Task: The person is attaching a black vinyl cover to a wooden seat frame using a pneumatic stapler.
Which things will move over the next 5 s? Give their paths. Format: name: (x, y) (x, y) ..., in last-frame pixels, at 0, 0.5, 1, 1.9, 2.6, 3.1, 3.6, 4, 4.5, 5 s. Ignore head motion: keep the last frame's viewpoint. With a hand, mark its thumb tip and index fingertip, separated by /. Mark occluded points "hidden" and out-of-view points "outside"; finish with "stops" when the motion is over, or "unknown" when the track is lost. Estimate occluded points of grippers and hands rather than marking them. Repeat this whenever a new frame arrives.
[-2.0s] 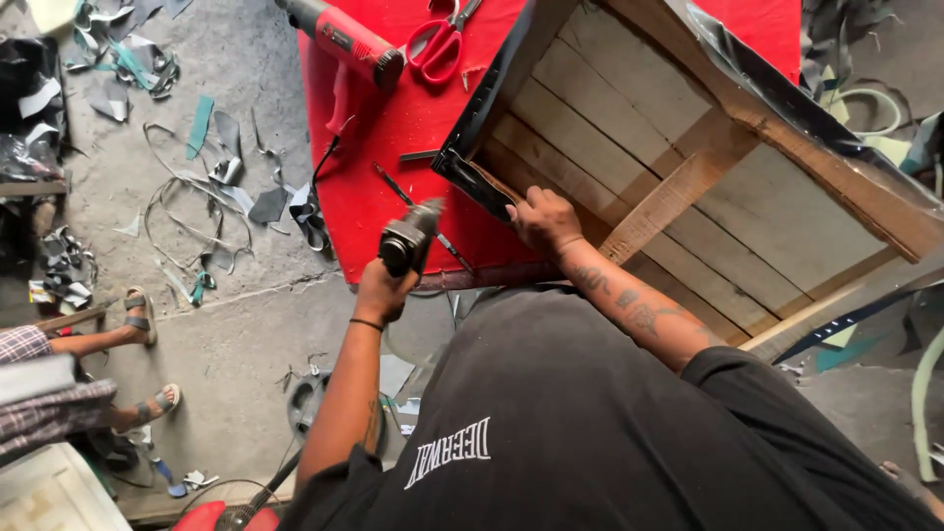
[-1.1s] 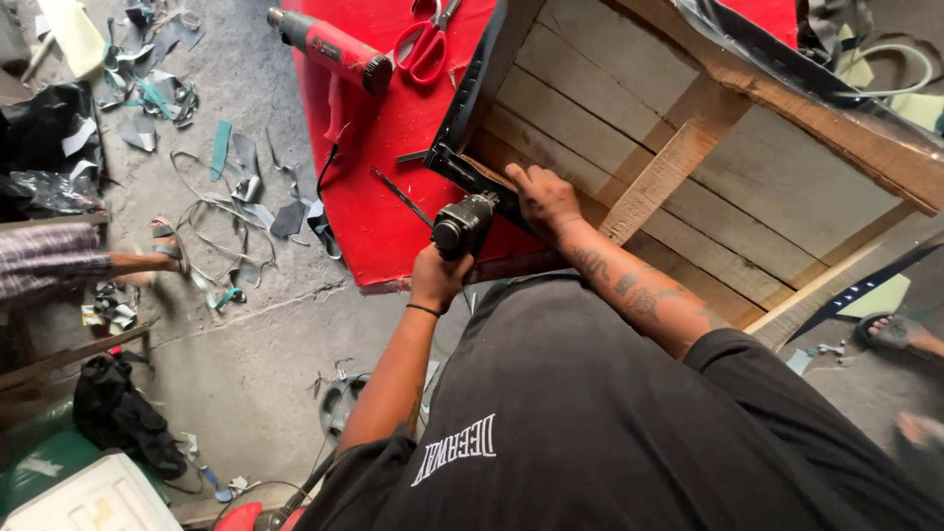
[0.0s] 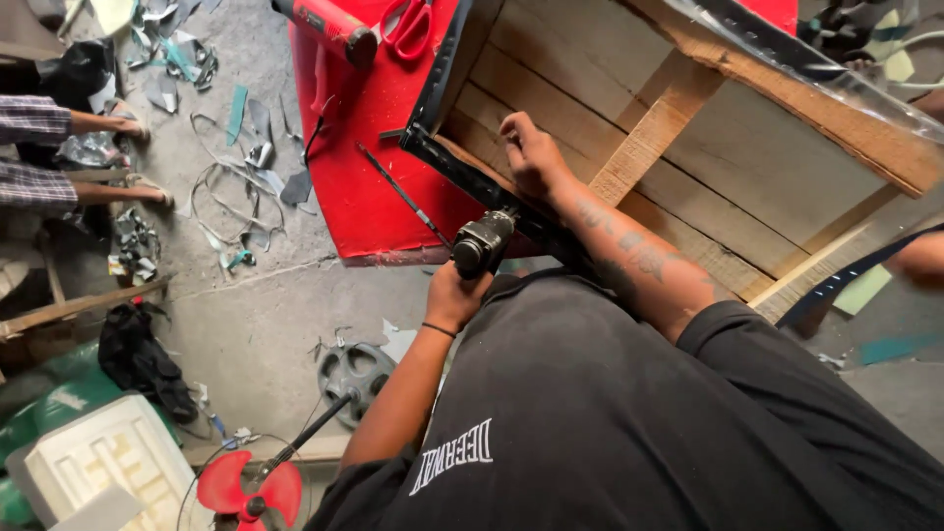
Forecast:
pneumatic stapler: (481, 245) (474, 255) (414, 237) (375, 184) stops
wooden seat frame with black vinyl cover: (661, 125) (660, 119) (661, 136) (595, 84) (641, 83) (655, 64) (655, 56) (672, 57) (724, 76) (783, 103)
left hand: (482, 272)/(473, 280) (481, 283)/(469, 291) (428, 255)/(424, 245) (501, 104)/(449, 57) (644, 211)/(649, 192) (797, 215)/(805, 161) (780, 201)/(796, 153) (773, 243)/(742, 233) (789, 247)/(763, 238) (771, 258)/(735, 263)
right hand: (510, 141)/(504, 128) (511, 139)/(504, 125) (615, 171)/(611, 154) (747, 400)/(752, 335) (777, 273)/(788, 302) (787, 269)/(775, 288) (756, 265)/(749, 281) (748, 261)/(736, 272) (765, 270)/(750, 276) (831, 232)/(833, 196)

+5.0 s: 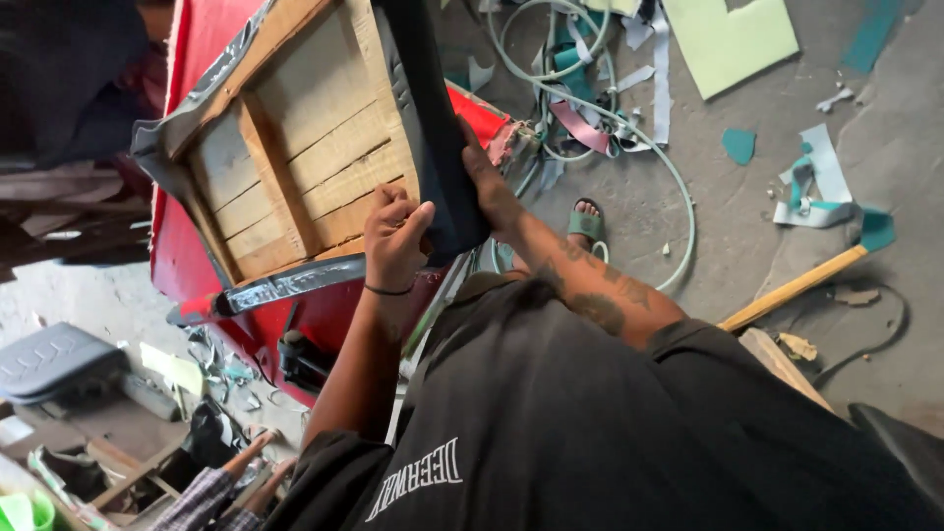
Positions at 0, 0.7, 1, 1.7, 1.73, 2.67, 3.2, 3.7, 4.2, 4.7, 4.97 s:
pneumatic stapler: (302, 363) (302, 363) (302, 363) (302, 363) (302, 363) (288, 354) (268, 386) (334, 219) (395, 176) (405, 207) (412, 228)
wooden seat frame with black vinyl cover: (295, 155) (279, 162) (238, 164) (259, 170) (258, 168) (267, 168) (265, 172) (262, 158) (281, 154) stops
left hand: (430, 207)/(425, 229) (389, 219)/(383, 241) (288, 248)/(288, 273) (453, 206)/(444, 222) (452, 207)/(443, 223) (292, 343)/(264, 366) (286, 379)/(295, 387) (338, 262)/(319, 241) (403, 206)/(381, 186) (412, 238)/(386, 219) (430, 263)/(400, 237)
right hand: (460, 146)/(458, 116) (456, 190)/(435, 189) (407, 216)/(391, 182) (445, 173)/(468, 123) (446, 176)/(470, 125) (458, 204)/(457, 175) (448, 223)/(451, 179) (437, 220)/(441, 172) (434, 220)/(461, 157) (432, 219)/(487, 152) (435, 229)/(480, 158)

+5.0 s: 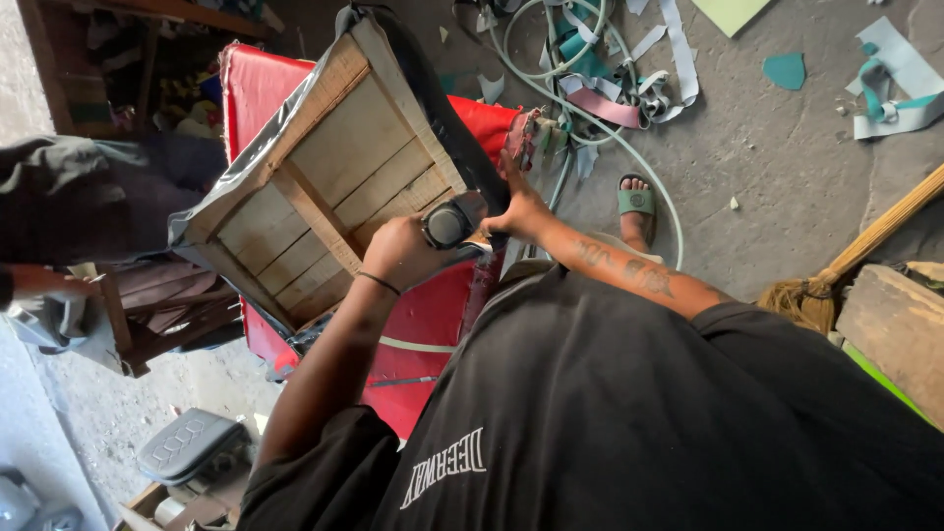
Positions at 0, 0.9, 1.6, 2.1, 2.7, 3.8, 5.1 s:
pneumatic stapler: (448, 223) (461, 243) (298, 242) (273, 379) (399, 361) (418, 357) (418, 357)
wooden seat frame with black vinyl cover: (327, 192) (327, 197) (297, 224) (313, 211) (251, 259) (188, 168) (209, 173)
left hand: (474, 253)/(442, 237) (470, 268)/(445, 260) (320, 243)/(288, 236) (309, 373)/(291, 381) (414, 333)/(393, 334) (244, 36)/(232, 74) (270, 53)/(272, 67)
right hand: (476, 228)/(503, 149) (488, 254)/(503, 167) (478, 273)/(469, 236) (482, 270)/(479, 248) (344, 244)/(370, 250) (222, 31)/(267, 64) (266, 54)/(310, 63)

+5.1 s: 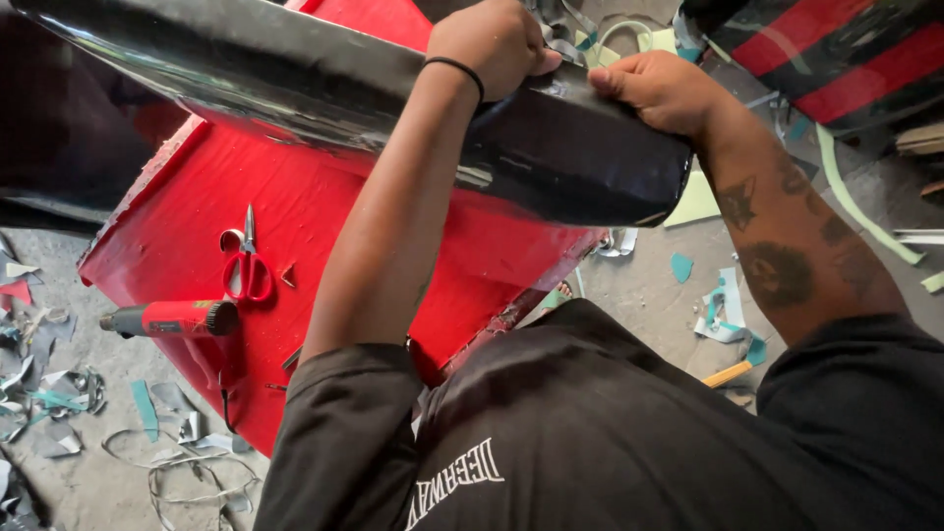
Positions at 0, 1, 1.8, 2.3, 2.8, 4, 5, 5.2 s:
pneumatic stapler: (391, 384) (391, 384) (391, 384) (391, 384) (380, 360) (526, 417) (560, 413) (536, 404)
wooden seat frame with black vinyl cover: (376, 96) (487, 147) (503, 170) (443, 259) (471, 276) (494, 271) stops
right hand: (587, 72)/(614, 110) (578, 103)/(605, 104) (552, 109)/(601, 128) (508, 235)/(558, 252) (491, 316)/(528, 321) (491, 366)/(509, 350) (490, 356)/(509, 344) (489, 355)/(504, 344)

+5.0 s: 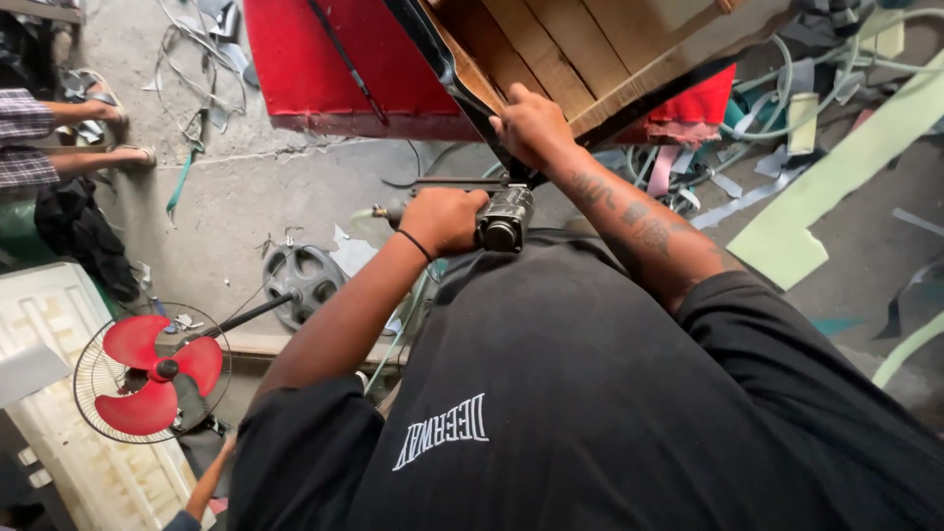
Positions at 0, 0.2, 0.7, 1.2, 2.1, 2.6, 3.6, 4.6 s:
pneumatic stapler: (494, 217) (485, 194) (476, 226) (492, 200) (497, 196) (479, 198) (340, 124) (283, 27)
wooden seat frame with black vinyl cover: (568, 44) (566, 49) (572, 50) (573, 50) (572, 54) (568, 52) outside outside
left hand: (481, 223)/(472, 215) (481, 222)/(473, 211) (483, 253)/(468, 250) (495, 230)/(479, 224) (497, 228)/(482, 222) (484, 231)/(466, 228) (358, 157)/(335, 136) outside
right hand: (489, 120)/(513, 131) (489, 118)/(509, 127) (489, 119)/(514, 135) (490, 121)/(511, 132) (486, 120)/(508, 132) (486, 118)/(508, 130) (539, 94)/(568, 103) (500, 95)/(528, 78)

